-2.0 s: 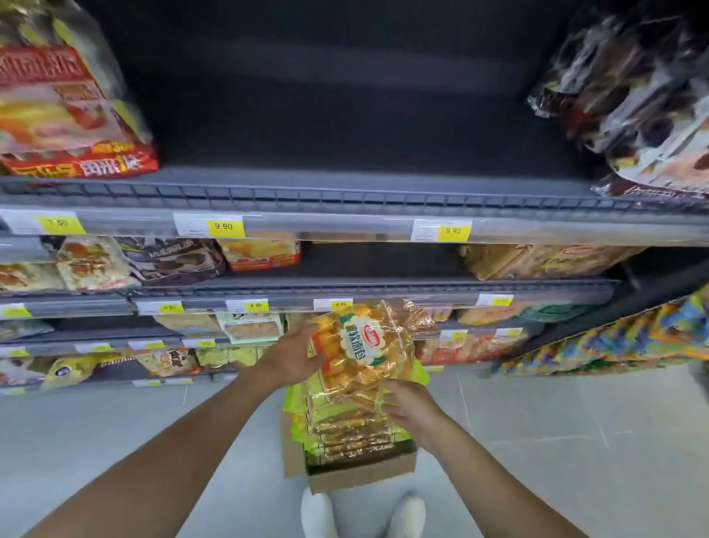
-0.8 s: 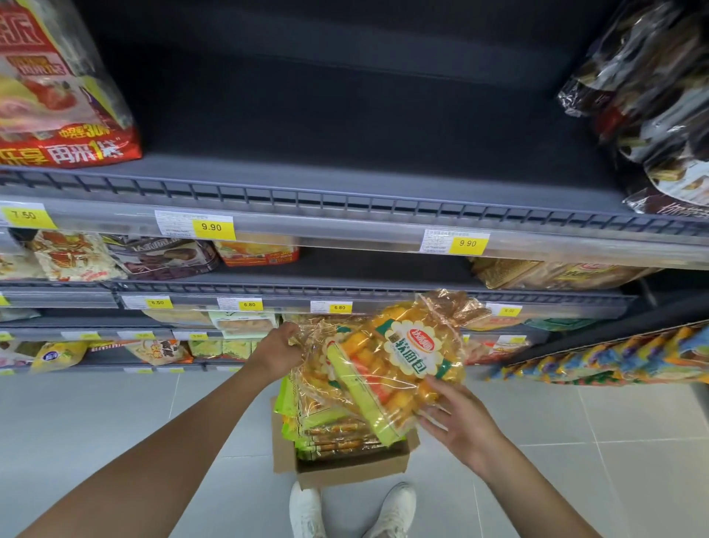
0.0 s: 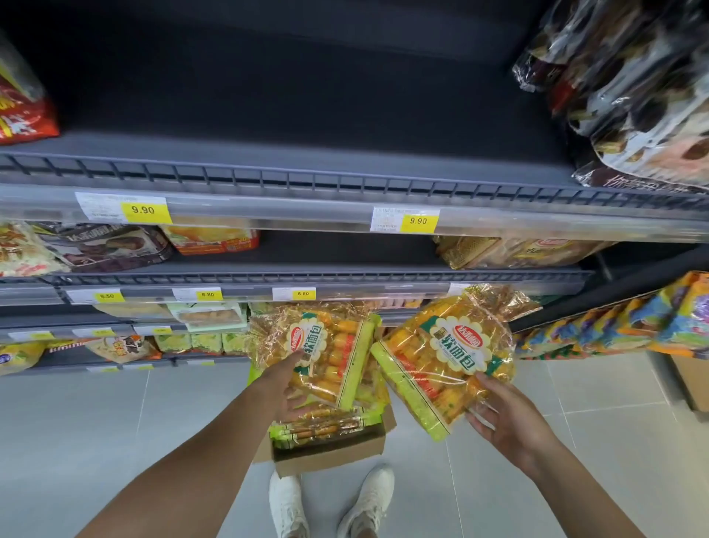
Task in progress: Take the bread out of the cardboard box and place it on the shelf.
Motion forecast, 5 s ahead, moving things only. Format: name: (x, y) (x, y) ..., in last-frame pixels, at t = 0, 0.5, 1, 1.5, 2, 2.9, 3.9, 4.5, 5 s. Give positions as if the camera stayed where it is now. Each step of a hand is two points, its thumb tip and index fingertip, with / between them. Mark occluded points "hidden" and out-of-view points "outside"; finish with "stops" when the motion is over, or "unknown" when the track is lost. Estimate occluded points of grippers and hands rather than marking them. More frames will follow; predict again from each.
small tied bag of bread rolls: (445, 357) (444, 364) (443, 375) (433, 389) (456, 359) (428, 303) (415, 208) (411, 202) (407, 238)
small tied bag of bread rolls: (327, 354) (325, 347) (322, 349) (297, 392) (308, 404) (295, 328) (275, 308) (291, 297) (306, 286)
left hand: (312, 350)/(299, 372) (311, 352)/(307, 374) (313, 354)/(304, 362) (283, 405)/(283, 400) (277, 412)/(283, 394) (258, 336)/(263, 323) (247, 318)/(244, 300) unknown
right hand: (474, 375)/(474, 371) (475, 382)/(473, 377) (475, 398)/(473, 387) (468, 411)/(464, 396) (517, 369)/(490, 360) (475, 302)/(451, 300) (420, 229)/(438, 205) (419, 225)/(441, 212) (388, 271)/(387, 264)

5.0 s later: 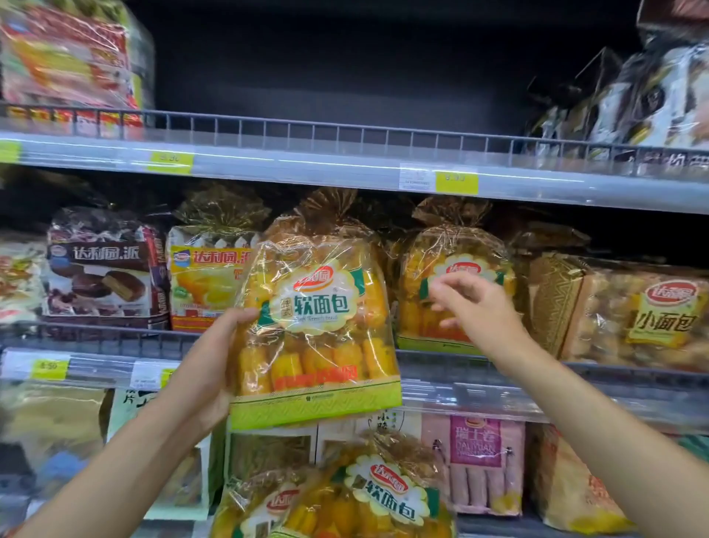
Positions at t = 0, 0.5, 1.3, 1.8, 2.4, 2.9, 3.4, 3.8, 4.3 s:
small tied bag of bread rolls: (316, 324) (344, 267) (332, 281) (330, 280) (328, 264) stops
small tied bag of bread rolls: (371, 499) (371, 499) (371, 499) (371, 499) (371, 499) (371, 499) (360, 482) (358, 475) (403, 447)
small tied bag of bread rolls: (258, 508) (258, 508) (258, 508) (258, 508) (258, 508) (258, 508) (249, 509) (246, 524) (259, 495)
left hand: (263, 308)/(277, 310) (301, 266)/(299, 260) (279, 294)/(293, 270) (282, 298)/(289, 273) (270, 297)/(281, 292) (222, 485)/(192, 498) (255, 529)/outside (264, 506)/outside (271, 524)/outside
right hand: (433, 284)/(430, 281) (390, 284)/(403, 266) (366, 292)/(382, 284) (361, 297)/(387, 292) (404, 283)/(412, 290) (417, 470)/(454, 516) (392, 499)/outside (390, 497)/outside (447, 499)/(461, 520)

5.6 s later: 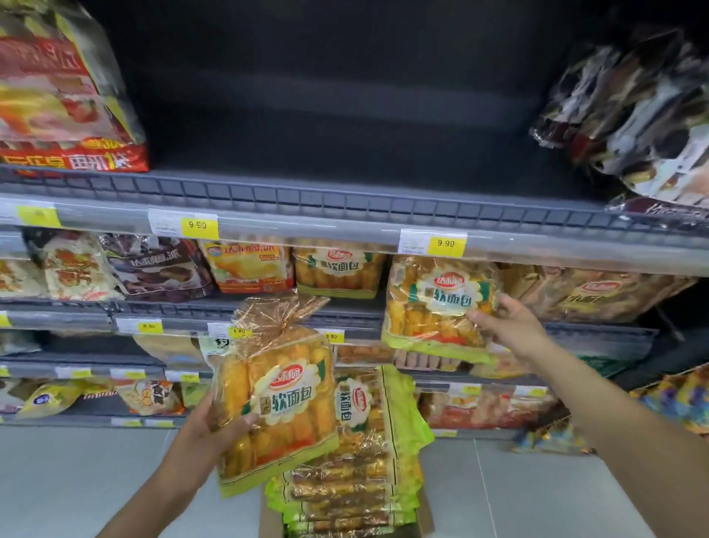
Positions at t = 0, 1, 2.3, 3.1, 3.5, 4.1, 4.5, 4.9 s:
small tied bag of bread rolls: (441, 307) (464, 295) (442, 284) stops
small tied bag of bread rolls: (276, 402) (308, 396) (329, 370) (332, 279) (330, 269) (340, 272) (341, 273) (339, 265)
left hand: (257, 415)/(245, 379) (295, 406)/(277, 390) (315, 381)/(304, 359) (306, 292)/(293, 292) (298, 298)/(294, 284) (304, 268)/(294, 269) (306, 275)/(297, 274) (293, 303)/(278, 286)
right hand: (467, 315)/(472, 304) (483, 304)/(505, 309) (397, 358)/(396, 341) (365, 296)/(372, 277) (360, 299)/(372, 282) (369, 282)/(371, 278) (370, 283)/(370, 282) (377, 310)/(386, 295)

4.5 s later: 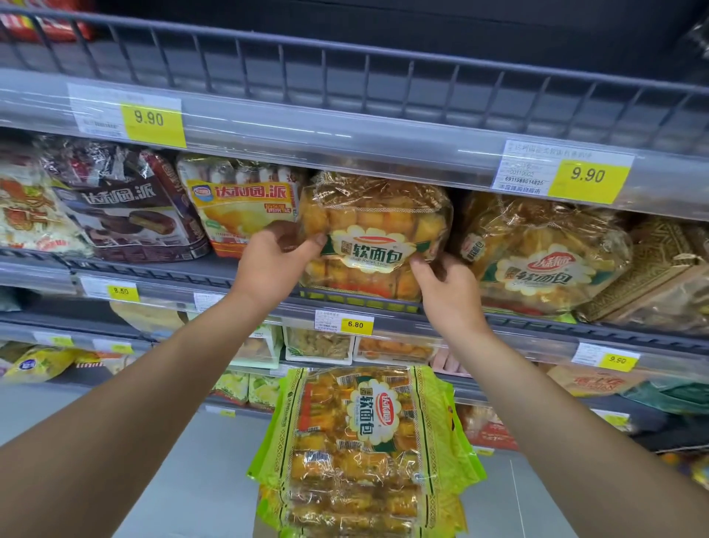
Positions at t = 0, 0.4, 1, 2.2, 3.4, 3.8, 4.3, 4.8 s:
left hand: (326, 230)/(314, 232) (305, 271)/(286, 247) (278, 408)/(268, 399) (281, 441)/(268, 415) unknown
right hand: (418, 252)/(417, 253) (428, 292)/(441, 271) (435, 413)/(452, 403) (435, 433)/(452, 414) unknown

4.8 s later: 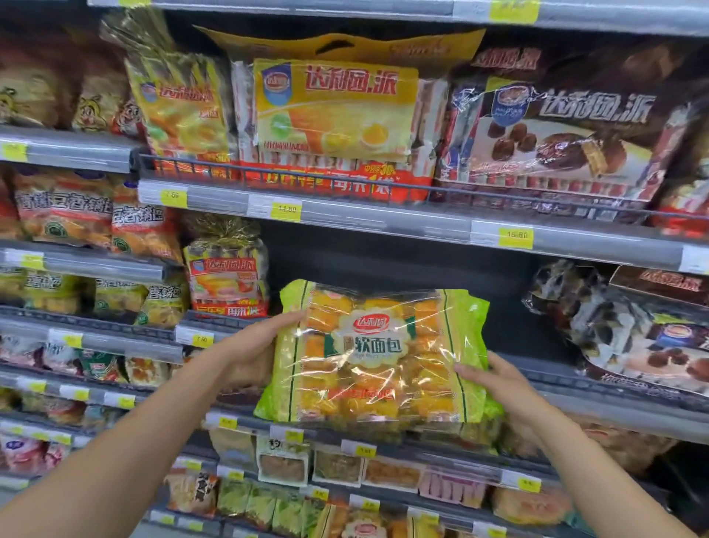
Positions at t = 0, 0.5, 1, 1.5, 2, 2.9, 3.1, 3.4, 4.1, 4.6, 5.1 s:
large green-edged bread pack: (377, 355) (390, 301) (365, 269) (363, 255) (360, 252) (356, 251) stops
large yellow-edged bread pack: (371, 525) (371, 525) (371, 525) (371, 525) (371, 525) (371, 525) (371, 525) (371, 525) (371, 525) outside outside
left hand: (312, 315)/(321, 330) (322, 300)/(320, 291) (311, 281)/(310, 267) (321, 261)/(311, 248) (313, 258)/(306, 245) (329, 268)/(318, 255) (333, 290)/(322, 262) (344, 330)/(336, 295) (312, 486)/(320, 465) outside/(309, 526) outside
right hand: (450, 361)/(462, 354) (450, 302)/(463, 296) (411, 291)/(421, 272) (403, 273)/(409, 261) (401, 271)/(410, 260) (399, 290)/(413, 274) (407, 296)/(422, 276) (417, 315)/(430, 294) (411, 483)/(416, 472) outside outside

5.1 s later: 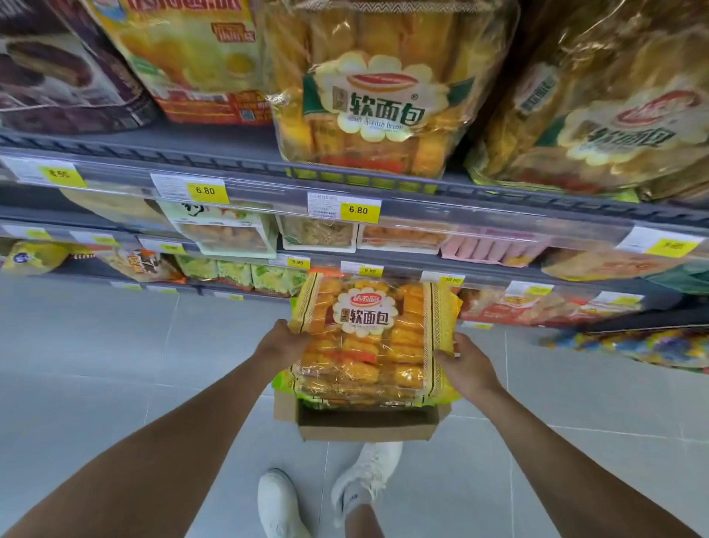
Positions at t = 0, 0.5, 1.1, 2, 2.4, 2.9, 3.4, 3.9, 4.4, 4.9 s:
large yellow-edged bread pack: (369, 335) (367, 335) (303, 492) hidden hidden hidden hidden hidden hidden hidden
left hand: (313, 333)/(296, 331) (298, 334)/(293, 306) (263, 336)/(276, 325) unknown
right hand: (436, 347)/(439, 337) (445, 339)/(435, 324) (481, 327)/(482, 299) unknown

